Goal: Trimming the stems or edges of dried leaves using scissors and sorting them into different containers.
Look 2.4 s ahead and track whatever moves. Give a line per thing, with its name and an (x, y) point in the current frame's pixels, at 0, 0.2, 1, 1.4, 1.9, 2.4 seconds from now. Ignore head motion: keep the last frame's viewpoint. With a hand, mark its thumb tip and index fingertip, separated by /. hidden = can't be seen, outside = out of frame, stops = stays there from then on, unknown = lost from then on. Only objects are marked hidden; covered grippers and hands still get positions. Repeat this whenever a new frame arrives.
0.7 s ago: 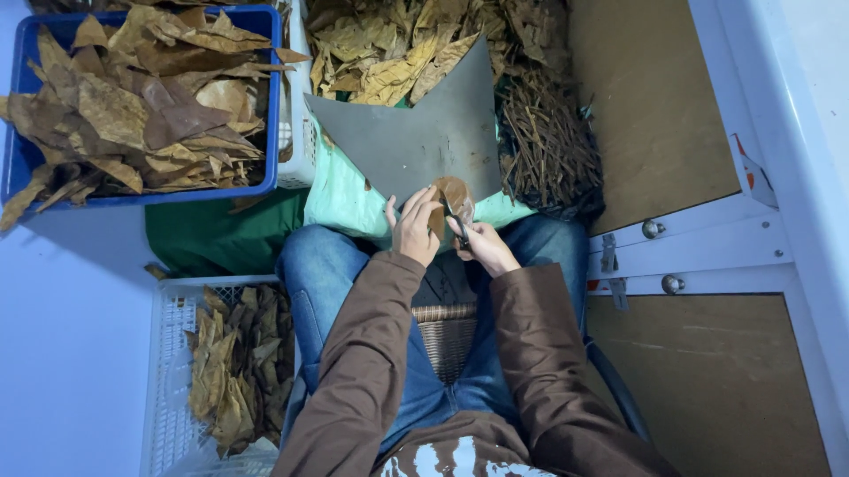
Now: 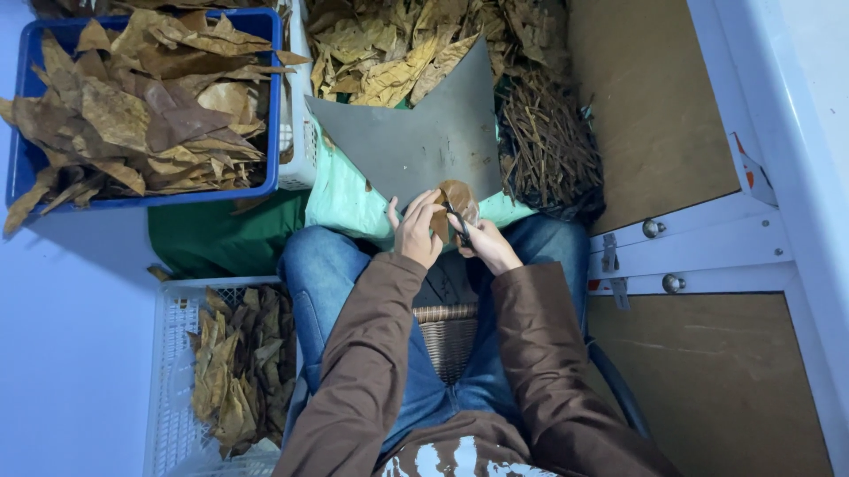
small brown leaf piece: hidden hidden hidden hidden (410, 190) (400, 174)
left hand: (428, 230)/(442, 213) (430, 235)/(441, 214) (430, 230)/(444, 215) (430, 228)/(444, 215) (416, 207)/(408, 178) (435, 208)/(450, 188)

